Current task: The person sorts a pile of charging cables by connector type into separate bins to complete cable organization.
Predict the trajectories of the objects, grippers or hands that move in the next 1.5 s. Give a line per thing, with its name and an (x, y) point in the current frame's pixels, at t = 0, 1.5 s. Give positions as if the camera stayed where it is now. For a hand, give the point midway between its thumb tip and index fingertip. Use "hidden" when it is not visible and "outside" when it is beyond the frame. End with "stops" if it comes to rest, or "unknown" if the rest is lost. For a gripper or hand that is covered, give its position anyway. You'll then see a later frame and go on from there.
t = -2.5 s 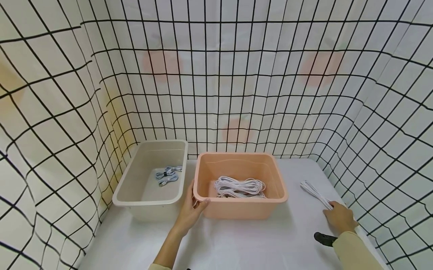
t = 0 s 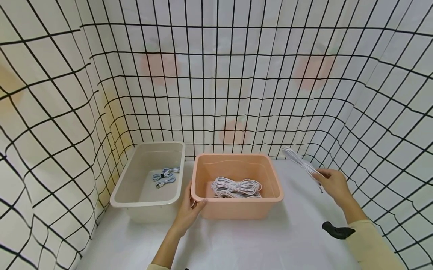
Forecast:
bundled white charging cable: (304, 164) (254, 161)
right hand: (316, 172) (268, 165)

